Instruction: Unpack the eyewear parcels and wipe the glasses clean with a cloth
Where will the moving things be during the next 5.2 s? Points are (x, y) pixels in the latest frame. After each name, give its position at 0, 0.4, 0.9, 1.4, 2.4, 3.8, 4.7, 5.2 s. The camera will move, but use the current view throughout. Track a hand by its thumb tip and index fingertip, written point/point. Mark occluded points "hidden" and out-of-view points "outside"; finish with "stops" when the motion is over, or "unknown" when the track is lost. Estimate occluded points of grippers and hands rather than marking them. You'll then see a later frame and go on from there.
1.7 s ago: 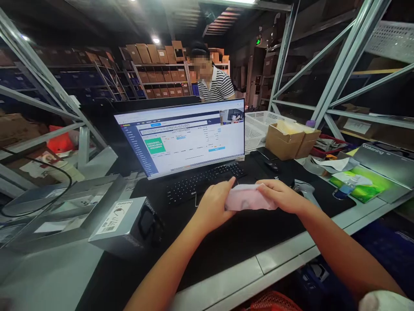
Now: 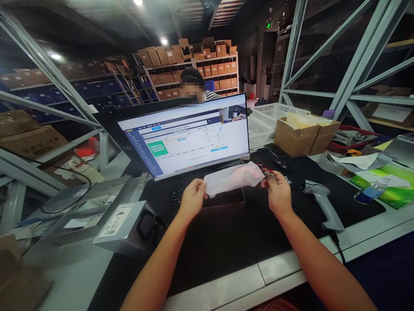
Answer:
red sports sunglasses: (256, 173) (261, 164) (249, 173) (242, 209) (234, 200) (187, 180) (195, 187) (193, 182)
white translucent eyewear sleeve: (232, 179) (221, 180) (231, 190) (231, 186) stops
light grey cleaning cloth: (358, 161) (358, 161) (358, 161) (358, 161) (358, 161) hidden (215, 181) (220, 176)
left hand: (205, 183)/(206, 188) (201, 191)/(209, 187) (225, 196)/(221, 198) (221, 207)/(225, 186) (226, 204)/(220, 196) (179, 182)/(173, 171) (190, 191)/(192, 181) (186, 189)/(187, 177)
right hand: (267, 173)/(264, 175) (281, 170)/(279, 171) (271, 175)/(267, 175) (260, 208)/(253, 202) (232, 222)/(236, 217) unknown

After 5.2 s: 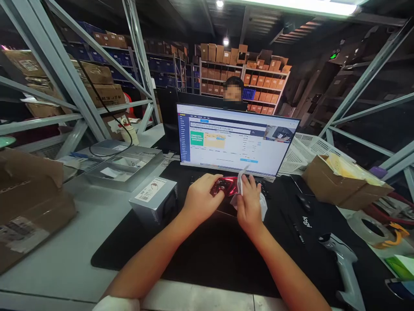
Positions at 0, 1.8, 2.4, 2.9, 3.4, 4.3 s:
red sports sunglasses: (227, 186) (233, 189) (236, 187) (229, 182) (237, 187) (244, 195)
light grey cleaning cloth: (245, 187) (256, 193) (264, 190) (237, 204) (240, 208) (246, 215)
left hand: (218, 189)/(224, 179) (222, 190)/(228, 180) (221, 189)/(226, 178) (222, 187)/(218, 180) (225, 192)/(224, 185) (232, 198)/(231, 190)
right hand: (238, 198)/(238, 181) (267, 189)/(258, 182) (282, 189)/(274, 178) (258, 195)/(244, 188) unknown

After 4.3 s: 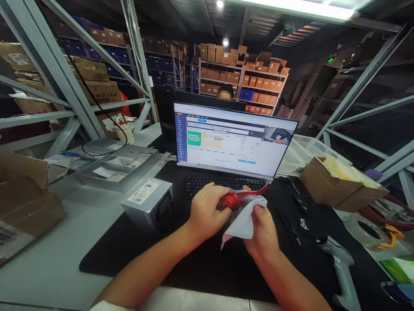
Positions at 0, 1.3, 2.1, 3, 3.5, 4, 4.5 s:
red sports sunglasses: (241, 198) (234, 192) (238, 214) (239, 212) (238, 203) (226, 187) (237, 197)
light grey cleaning cloth: (243, 218) (240, 211) (247, 228) (247, 221) (250, 215) (256, 202) (243, 214)
left hand: (229, 201)/(228, 192) (220, 194)/(224, 185) (229, 208)/(244, 204) (231, 205)/(244, 200) (223, 199)/(234, 191) (216, 189)/(214, 180) (228, 200)/(228, 192)
right hand: (247, 204)/(243, 195) (248, 198)/(246, 197) (245, 216)/(244, 223) (243, 211)/(251, 220) (251, 200)/(246, 205) (271, 191)/(258, 182) (246, 198)/(240, 197)

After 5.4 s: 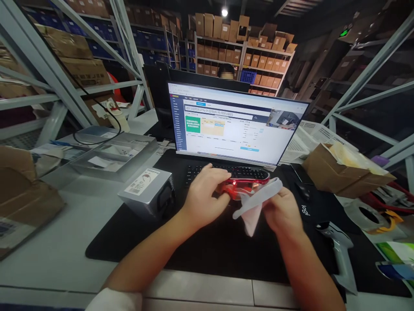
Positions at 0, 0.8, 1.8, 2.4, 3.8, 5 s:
red sports sunglasses: (241, 187) hidden (228, 187) (238, 192) (244, 210) (245, 201)
light grey cleaning cloth: (256, 204) (245, 210) (250, 203) (257, 205) (253, 217) (263, 211)
left hand: (223, 187)/(230, 178) (231, 194)/(246, 190) (239, 195)/(250, 188) (222, 189)/(234, 177) (240, 202)/(259, 190) (232, 197)/(245, 191)
right hand: (262, 188)/(261, 191) (244, 200)/(238, 201) (247, 194)/(243, 191) (256, 191)/(246, 191) (247, 204)/(251, 215) (256, 194)/(251, 203)

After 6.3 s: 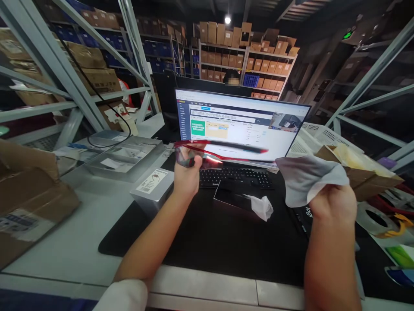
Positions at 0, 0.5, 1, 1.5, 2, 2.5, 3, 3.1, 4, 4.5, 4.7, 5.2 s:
red sports sunglasses: (202, 155) (240, 196) (247, 202) (242, 191) (224, 208) (230, 212) (229, 219) (222, 218) (220, 213) (190, 188) (203, 190) (232, 193)
light grey cleaning cloth: (309, 178) (283, 201) (252, 229) (250, 226) (244, 209) (242, 210) (248, 207) (247, 204) (247, 204) (267, 191) (272, 192) (272, 187)
left hand: (203, 158)/(200, 146) (241, 200)/(243, 182) (251, 214)/(251, 195) (248, 206)/(246, 192) (243, 198)/(230, 181) (245, 206)/(233, 193) (248, 214)/(236, 201) (244, 211)/(232, 194) (247, 205)/(235, 184) (215, 180)/(212, 166) unknown

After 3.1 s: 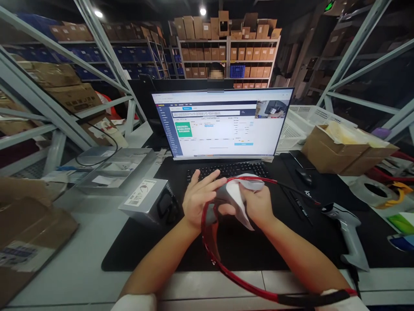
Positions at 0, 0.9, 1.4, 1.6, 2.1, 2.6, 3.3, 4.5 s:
red sports sunglasses: (212, 220) (209, 215) (171, 197) (187, 196) (219, 193) (223, 185) (236, 193) (238, 202)
light grey cleaning cloth: (238, 200) (237, 201) (256, 185) (257, 186) (261, 179) (243, 179) (249, 192) (256, 220)
left hand: (233, 210)/(217, 195) (235, 203)/(220, 184) (196, 184)/(195, 169) unknown
right hand: (239, 181)/(236, 186) (230, 188)/(228, 194) (273, 165)/(248, 170) (282, 159)/(242, 165) (302, 161)/(250, 167) (252, 171)/(251, 162) (253, 174)/(247, 180) (244, 213)/(246, 215)

